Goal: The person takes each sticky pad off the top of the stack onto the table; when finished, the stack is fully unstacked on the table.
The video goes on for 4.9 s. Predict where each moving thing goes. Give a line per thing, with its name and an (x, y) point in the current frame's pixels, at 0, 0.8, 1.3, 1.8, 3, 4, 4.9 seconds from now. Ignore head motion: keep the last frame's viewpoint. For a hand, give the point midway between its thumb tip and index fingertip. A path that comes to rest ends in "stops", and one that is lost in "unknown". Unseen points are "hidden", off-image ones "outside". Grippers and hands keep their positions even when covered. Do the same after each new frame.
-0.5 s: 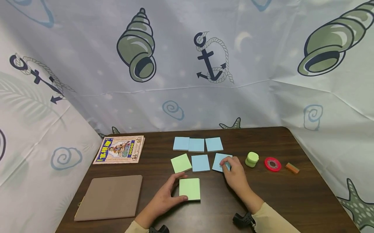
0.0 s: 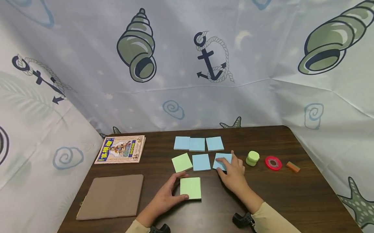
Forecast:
green sticky pad: (191, 188) (191, 188) (191, 188) (190, 188) (199, 183) (212, 184) (213, 183)
right hand: (211, 164) (216, 158) (202, 169) (191, 184) (198, 179) (211, 177) (212, 176)

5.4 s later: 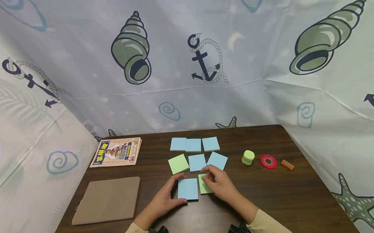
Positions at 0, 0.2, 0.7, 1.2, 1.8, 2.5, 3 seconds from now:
blue sticky pad: (188, 189) (188, 189) (188, 189) (188, 189) (195, 185) (214, 175) (234, 179)
right hand: (196, 175) (190, 178) (188, 188) (188, 189) (193, 182) (212, 166) (228, 168)

